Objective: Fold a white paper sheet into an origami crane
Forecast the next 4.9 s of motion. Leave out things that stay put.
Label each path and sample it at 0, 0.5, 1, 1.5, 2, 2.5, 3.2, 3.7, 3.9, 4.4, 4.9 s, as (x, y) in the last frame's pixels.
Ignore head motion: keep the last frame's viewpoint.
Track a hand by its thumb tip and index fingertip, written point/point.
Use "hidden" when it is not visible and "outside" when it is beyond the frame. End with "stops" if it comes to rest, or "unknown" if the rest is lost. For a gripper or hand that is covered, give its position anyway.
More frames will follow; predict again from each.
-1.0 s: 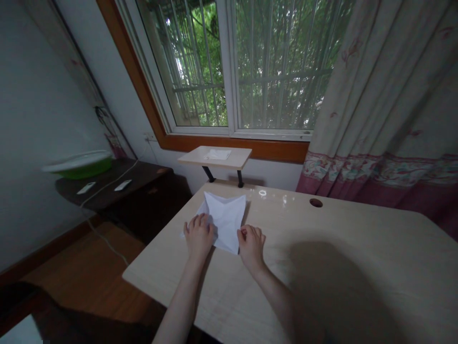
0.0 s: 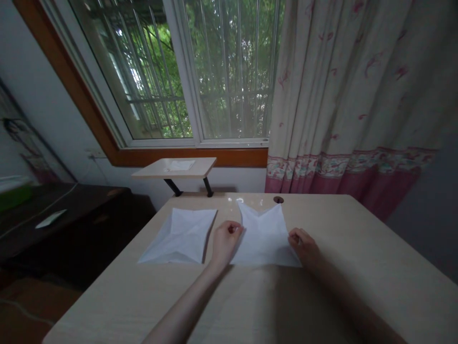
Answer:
white square paper sheet: (263, 236) (268, 248) (266, 248) (265, 249) (266, 250) (265, 251) (266, 252) (267, 256) (267, 259) (268, 262) (266, 263)
left hand: (241, 227)/(240, 228) (249, 238)/(239, 239) (248, 240)/(238, 219) (244, 240)/(237, 219) (245, 242)/(239, 219) (241, 244)/(237, 221) (240, 245)/(242, 230) (226, 225)/(243, 240) (230, 230)/(247, 247) (252, 252)/(260, 249) (256, 274)/(264, 258)
right hand: (290, 237)/(292, 243) (291, 233)/(297, 246) (289, 237)/(286, 234) (288, 244)/(284, 228) (287, 246)/(285, 227) (290, 245)/(285, 226) (295, 238)/(291, 223) (311, 227)/(290, 229) (305, 228)/(288, 234) (285, 247)/(279, 250) (279, 259)/(272, 253)

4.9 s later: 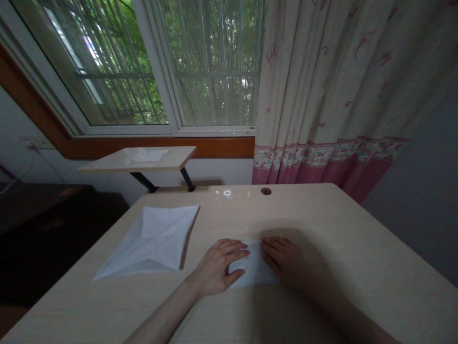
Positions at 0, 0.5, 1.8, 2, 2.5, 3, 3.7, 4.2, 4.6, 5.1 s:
white square paper sheet: (254, 262) (252, 259) (249, 252) (249, 251) (251, 252) (251, 251) (251, 251) (251, 263) (252, 259) (249, 251)
left hand: (243, 274)/(252, 256) (242, 260)/(250, 250) (248, 260)/(245, 235) (248, 262)/(245, 236) (244, 276)/(246, 238) (244, 274)/(248, 243) (242, 257)/(247, 249) (230, 255)/(240, 245) (225, 244)/(238, 242) (234, 245)/(240, 234)
right hand: (267, 254)/(260, 248) (263, 258)/(253, 243) (255, 262)/(253, 235) (257, 265)/(255, 235) (265, 268)/(260, 233) (266, 279)/(257, 239) (268, 263)/(258, 243) (279, 244)/(278, 227) (281, 238)/(286, 224) (266, 245)/(259, 230)

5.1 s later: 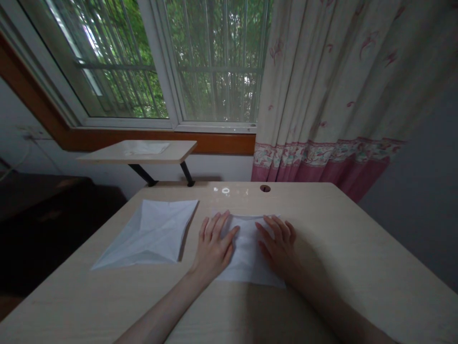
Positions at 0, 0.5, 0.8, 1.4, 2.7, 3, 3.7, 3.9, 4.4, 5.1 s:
white square paper sheet: (247, 246) (246, 240) (247, 241) (247, 240) (251, 245) (248, 249) (252, 251) (252, 252) (249, 253) (241, 262)
left hand: (232, 240)/(238, 229) (232, 244)/(240, 236) (235, 249)/(242, 236) (246, 267)/(245, 236) (247, 261)/(240, 229) (247, 265)/(242, 230) (249, 269)/(241, 231) (250, 269)/(242, 230) (234, 235)/(234, 223) (212, 220)/(215, 214)
right hand: (263, 240)/(257, 226) (260, 245)/(255, 232) (259, 245)/(256, 233) (265, 236)/(269, 220) (286, 222)/(269, 214) (286, 221)/(264, 215) unknown

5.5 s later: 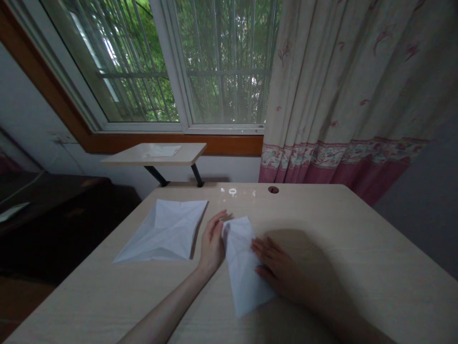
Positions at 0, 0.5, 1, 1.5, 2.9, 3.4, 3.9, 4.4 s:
white square paper sheet: (248, 263) (251, 262) (257, 256) (257, 252) (254, 247) stops
left hand: (221, 221)/(227, 214) (241, 240)/(247, 230) (252, 252)/(252, 240) (252, 253)/(257, 238) (248, 259)/(250, 232) (250, 268)/(257, 245) (251, 257)/(255, 256) (243, 251)/(252, 247)
right hand: (259, 270)/(249, 248) (268, 261)/(251, 251) (279, 252)/(261, 246) (266, 261)/(262, 242) (264, 263)/(260, 233) (269, 255)/(262, 238) (269, 266)/(261, 239) (278, 255)/(263, 242)

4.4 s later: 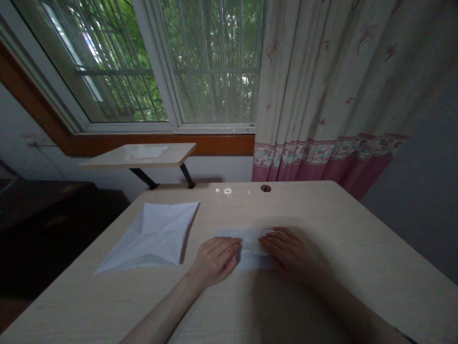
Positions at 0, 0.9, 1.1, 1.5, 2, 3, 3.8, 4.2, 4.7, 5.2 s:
white square paper sheet: (250, 248) (251, 257) (250, 253) (249, 247) (248, 239) (248, 243) (248, 244) (249, 250) (249, 255) (252, 261)
left hand: (235, 253)/(244, 248) (230, 250)/(239, 246) (227, 242)/(235, 235) (228, 239)/(236, 229) (232, 243)/(236, 234) (230, 239)/(230, 228) (227, 235)/(233, 229) (229, 235)/(228, 221) (234, 239)/(237, 229) (227, 240)/(238, 239)
right hand: (270, 254)/(255, 242) (278, 244)/(270, 242) (276, 241)/(267, 233) (271, 239)/(261, 226) (265, 245)/(256, 236) (260, 271)/(248, 251) (260, 270)/(248, 251) (259, 266)/(251, 246) (256, 259)/(265, 224) (279, 245)/(268, 223)

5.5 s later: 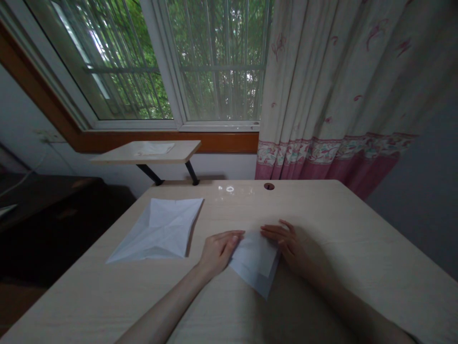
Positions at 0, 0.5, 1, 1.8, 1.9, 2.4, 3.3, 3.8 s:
white square paper sheet: (255, 257) (255, 258) (255, 257) (253, 247) stops
left hand: (236, 237)/(245, 240) (243, 244)/(248, 243) (243, 245)/(249, 241) (248, 250)/(249, 231) (248, 250)/(249, 230) (247, 250)/(249, 230) (247, 251)/(246, 228) (248, 253)/(250, 231)
right hand: (276, 242)/(261, 233) (267, 248)/(257, 239) (263, 250)/(254, 239) (263, 250)/(256, 231) (263, 251)/(255, 231) (261, 253)/(255, 231) (260, 254)/(259, 227) (261, 256)/(259, 228)

